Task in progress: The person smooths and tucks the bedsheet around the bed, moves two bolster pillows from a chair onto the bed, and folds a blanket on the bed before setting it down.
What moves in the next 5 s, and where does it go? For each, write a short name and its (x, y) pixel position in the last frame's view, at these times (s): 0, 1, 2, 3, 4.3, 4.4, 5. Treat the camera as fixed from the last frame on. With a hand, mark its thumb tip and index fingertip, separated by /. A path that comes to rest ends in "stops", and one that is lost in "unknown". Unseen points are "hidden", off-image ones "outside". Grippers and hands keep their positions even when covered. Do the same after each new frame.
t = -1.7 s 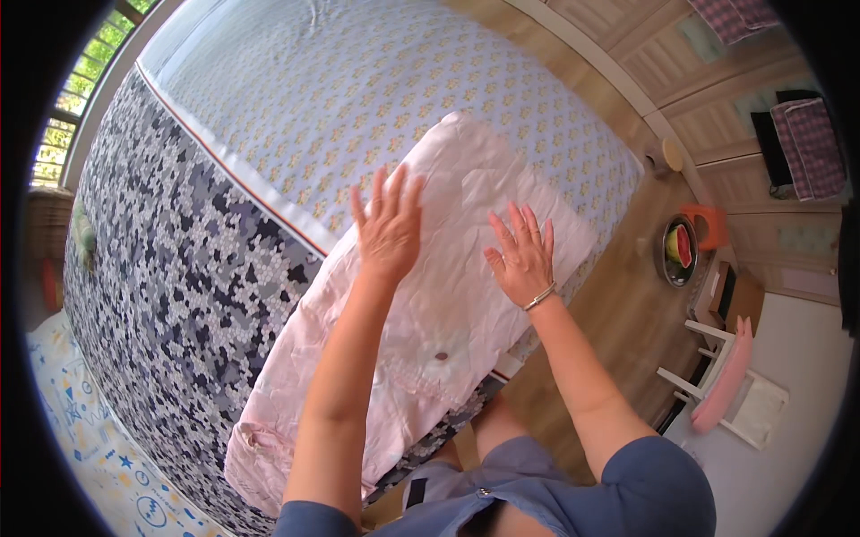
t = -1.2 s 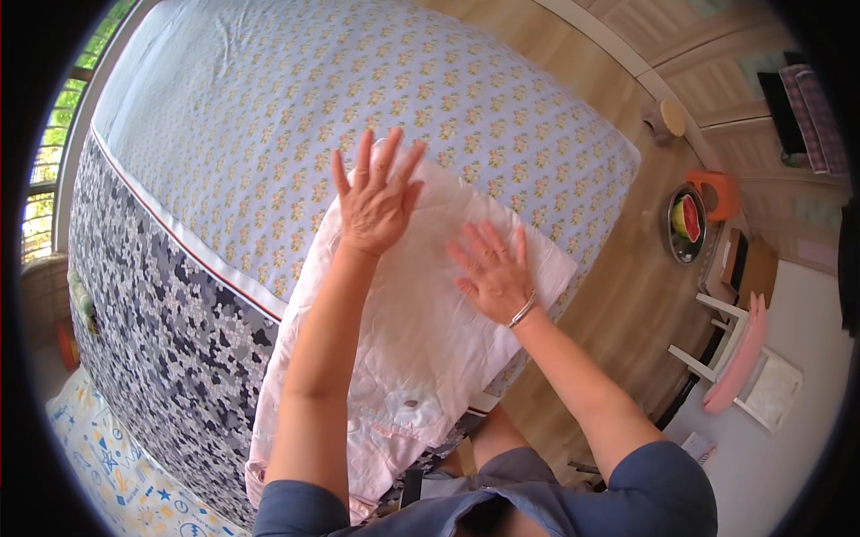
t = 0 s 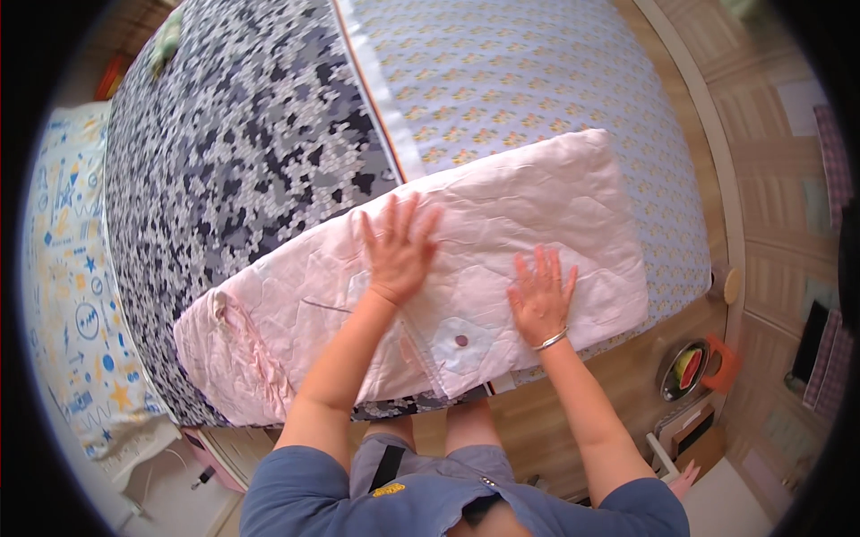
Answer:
pink quilted blanket: (430, 279) (312, 333) (281, 343) (298, 342) (388, 318) (395, 311) (408, 304)
left hand: (435, 241)/(436, 208) (300, 374)/(268, 356) (309, 398)/(293, 378) (221, 390)/(223, 385) (412, 397)/(411, 368) (421, 388)/(422, 360) (323, 331)/(293, 314)
right hand: (511, 288)/(518, 257) (266, 322)/(260, 292) (250, 315)/(265, 281) (254, 347)/(242, 320) (488, 329)/(455, 309) (497, 316)/(464, 298) (476, 310)/(481, 282)

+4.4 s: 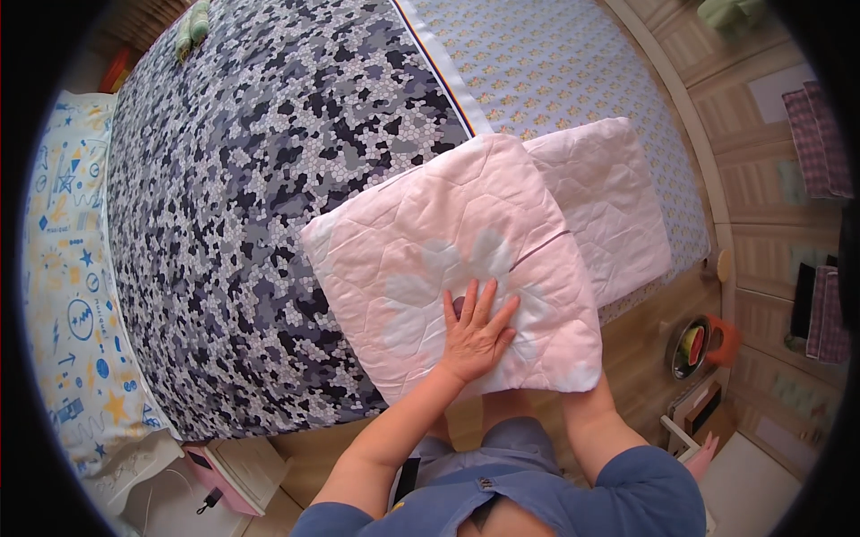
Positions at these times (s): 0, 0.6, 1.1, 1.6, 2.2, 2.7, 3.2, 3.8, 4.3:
pink quilted blanket: (481, 262) (489, 258) (452, 277) (364, 314) (398, 294) (465, 278) (474, 258) (495, 246) (476, 259)
left hand: (513, 332)/(516, 300) (400, 294)/(371, 275) (333, 299)/(341, 294) (269, 347)/(281, 326) (406, 381)/(391, 360) (401, 442)/(398, 438) (469, 273)/(458, 228) (486, 246)/(466, 214) (438, 233)/(427, 204)
right hand: (571, 257)/(538, 250) (546, 261)/(543, 242) (460, 386)/(421, 348) (283, 427)/(251, 374) (407, 318)/(397, 282) (494, 273)/(505, 254) (614, 245)/(627, 249) (650, 257)/(643, 256) (555, 408)/(561, 381)

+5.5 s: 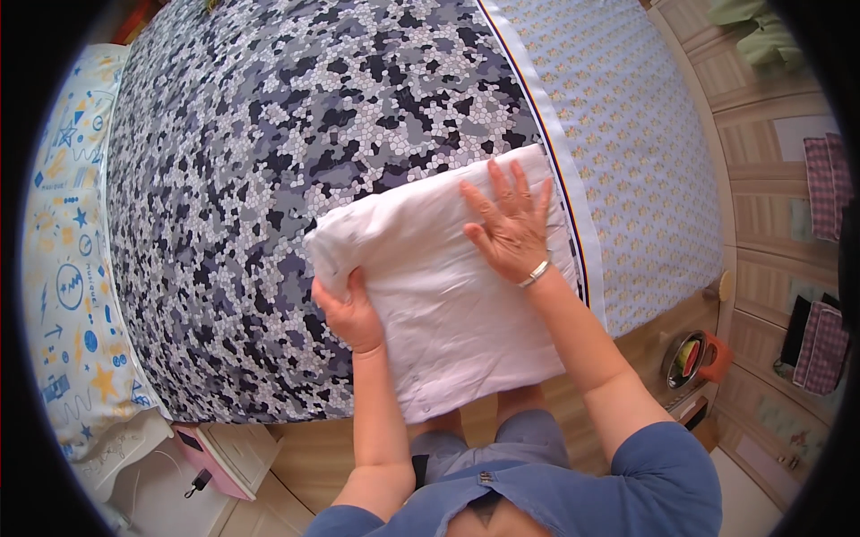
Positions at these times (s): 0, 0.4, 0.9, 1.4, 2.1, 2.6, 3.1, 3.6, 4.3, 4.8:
pink quilted blanket: (450, 289) (444, 283) (441, 291) (443, 322) (438, 287) (449, 281) (450, 293) (526, 334) (668, 403) (720, 409)
left hand: (357, 271)/(321, 269) (378, 250)/(348, 228) (355, 292)/(347, 286) (565, 401)/(497, 318) (512, 365)/(523, 339) (443, 307)/(431, 283) (373, 299)/(356, 278) (440, 378)/(414, 345) (642, 386)/(641, 356) (726, 382)/(728, 360)
right hand: (460, 229)/(460, 194) (447, 225)/(444, 193) (437, 268)/(439, 231) (546, 279)/(496, 261) (502, 250)/(508, 215) (506, 241)/(530, 207) (535, 266)/(543, 264) (621, 300)/(612, 285) (690, 435)/(684, 421) (720, 448)/(710, 436)

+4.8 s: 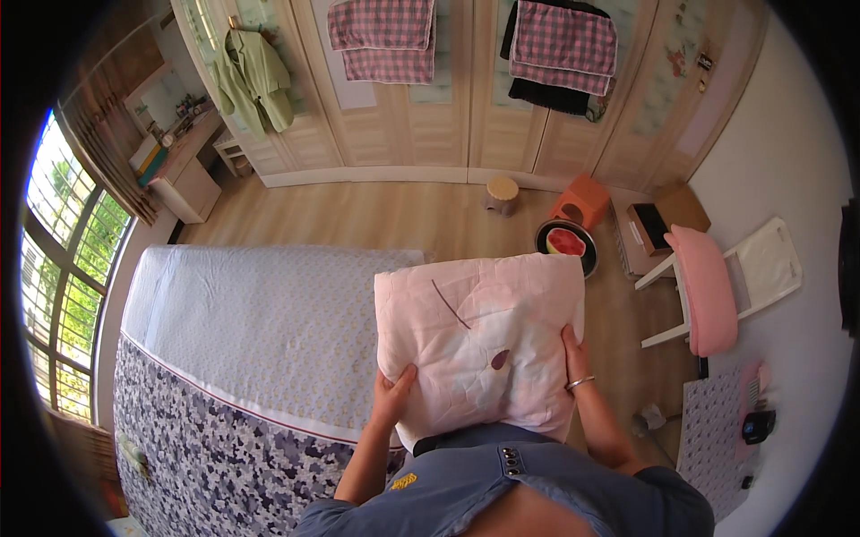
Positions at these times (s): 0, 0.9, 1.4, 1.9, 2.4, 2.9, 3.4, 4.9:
pink quilted blanket: (481, 349) (497, 172) (424, 127) (336, 137) (268, 148) (217, 162) (183, 171) (113, 244)
left hand: (413, 370)/(405, 353) (457, 178)/(440, 178) (407, 141)/(389, 153) (327, 151)/(316, 169) (258, 160)/(251, 178) (210, 174)/(206, 189) (173, 181)/(170, 194) (115, 249)/(116, 260)
right hand: (567, 326)/(564, 323) (562, 173)/(550, 187) (468, 104)/(464, 122) (364, 110)/(370, 126) (291, 123)/(296, 137) (233, 140)/(241, 151) (203, 147)/(208, 157) (114, 231)/(119, 236)

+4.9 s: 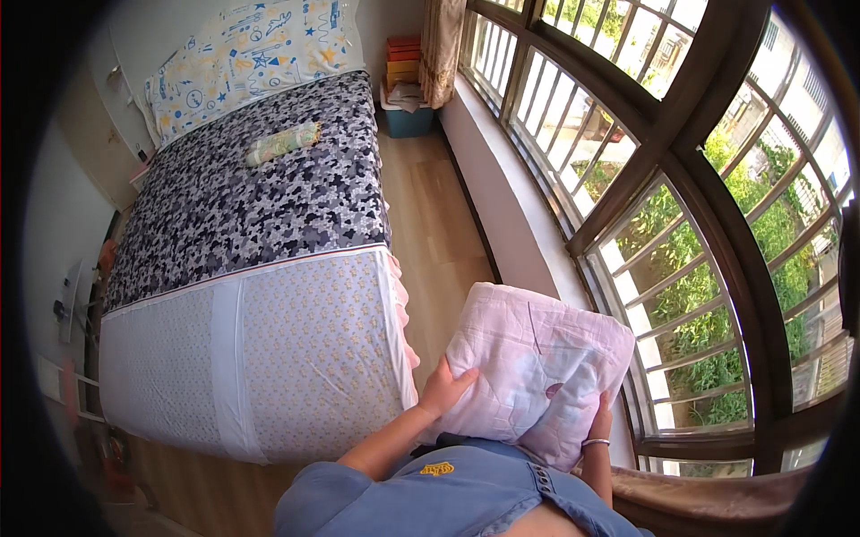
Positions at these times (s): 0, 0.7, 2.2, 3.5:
pink quilted blanket: (533, 372) (458, 230) (300, 170) (300, 174)
left hand: (475, 372)/(455, 350) (408, 246)/(390, 250) (298, 203)/(296, 215) (487, 245)/(488, 242)
right hand: (606, 391)/(589, 391) (522, 221)/(518, 237) (312, 143)/(316, 148) (356, 213)/(360, 212)

